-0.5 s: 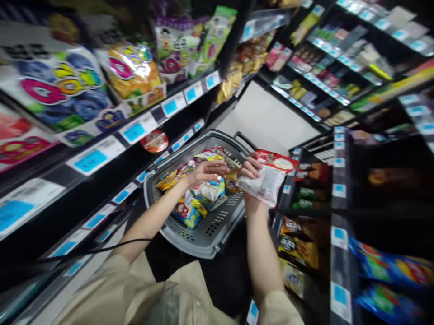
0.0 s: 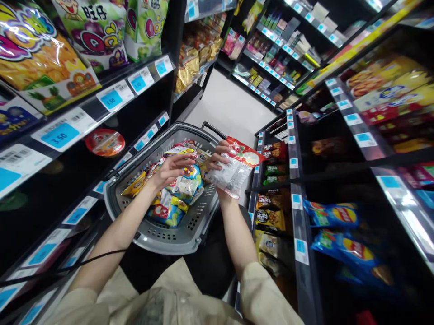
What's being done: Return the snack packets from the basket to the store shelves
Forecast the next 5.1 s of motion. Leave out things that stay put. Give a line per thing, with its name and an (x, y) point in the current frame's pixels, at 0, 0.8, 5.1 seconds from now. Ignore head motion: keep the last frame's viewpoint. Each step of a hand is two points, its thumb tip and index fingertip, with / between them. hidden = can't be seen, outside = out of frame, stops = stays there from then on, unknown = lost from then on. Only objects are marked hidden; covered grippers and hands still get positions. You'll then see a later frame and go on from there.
red and white snack packet: (235, 167) (225, 166) hidden
right hand: (237, 146)/(227, 146) (216, 143)/(211, 148) (143, 226)/(142, 210)

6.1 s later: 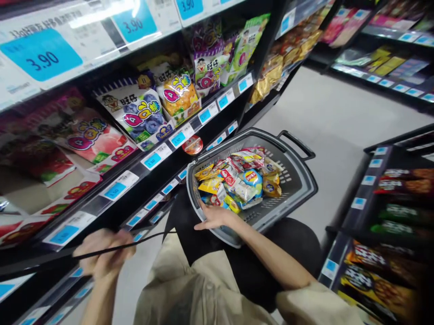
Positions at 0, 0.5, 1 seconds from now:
yellow snack packet: (205, 172) (207, 170) (221, 171)
left hand: (136, 212)/(130, 211) (210, 183)/(214, 175) (211, 167)/(213, 166)
right hand: (194, 230)/(199, 200) (192, 225)/(201, 201) (215, 199)/(213, 197)

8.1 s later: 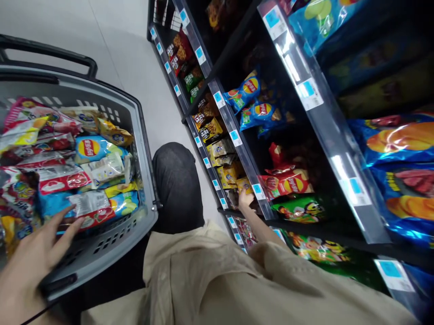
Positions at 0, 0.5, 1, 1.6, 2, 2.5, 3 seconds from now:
yellow snack packet: hidden hidden (224, 182) (218, 192) stops
red QQ gummy candy packet: (17, 194) (17, 194) (17, 194) hidden hidden hidden outside

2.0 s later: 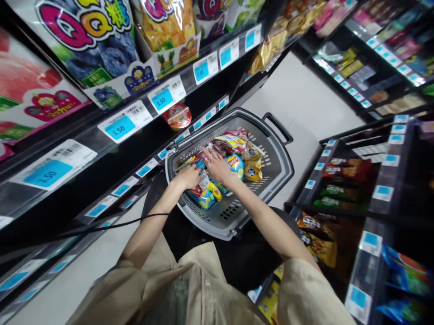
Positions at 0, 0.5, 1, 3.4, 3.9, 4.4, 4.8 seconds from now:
red QQ gummy candy packet: hidden hidden (215, 145) (216, 152) (213, 150) (204, 155) (142, 164)
left hand: (200, 176)/(199, 173) (199, 168)/(198, 160) (215, 171)/(205, 139) (202, 150)/(203, 141) (199, 148)/(199, 149) (181, 148)/(185, 148) (71, 160)/(87, 162)
right hand: (207, 166)/(203, 163) (216, 162)/(208, 157) (221, 145)/(223, 140) (215, 159)/(215, 151) (210, 151)/(219, 147) (204, 165)/(208, 162) (181, 189)/(181, 182)

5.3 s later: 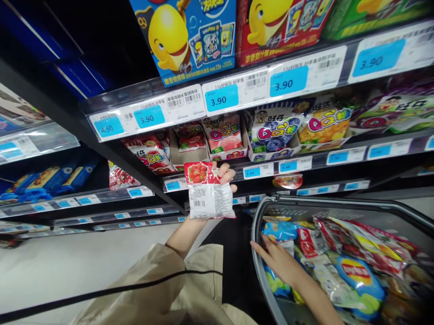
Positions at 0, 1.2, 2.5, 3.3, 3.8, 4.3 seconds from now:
red QQ gummy candy packet: (209, 190) (243, 190) (191, 143) hidden hidden hidden
yellow snack packet: hidden hidden hidden (280, 215) (280, 215) (287, 224)
left hand: (211, 161)/(212, 177) (229, 173)/(236, 174) (192, 148)/(193, 131) unknown
right hand: (254, 243)/(255, 237) (253, 242)/(257, 235) (251, 238)/(255, 235) (251, 236)/(257, 237) (251, 236)/(257, 250) (253, 240)/(258, 251)

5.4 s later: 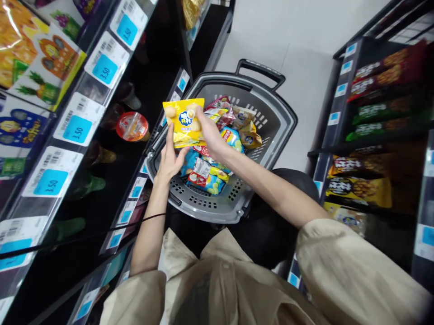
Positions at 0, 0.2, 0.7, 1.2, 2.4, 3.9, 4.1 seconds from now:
yellow snack packet: (184, 122) (189, 123) (191, 122) (181, 131) (188, 129) (174, 133) (179, 132)
left hand: (189, 147)/(173, 124) (190, 148)/(172, 124) (192, 150)/(174, 123) (183, 147)/(178, 125) (189, 150)/(176, 130) (163, 143)/(168, 141) (163, 141)/(172, 155)
right hand: (191, 104)/(183, 113) (203, 101)/(188, 110) (199, 105)/(191, 114) (192, 118)/(187, 130) (203, 107)/(199, 116) (190, 122)/(197, 121) (192, 118)/(198, 118)

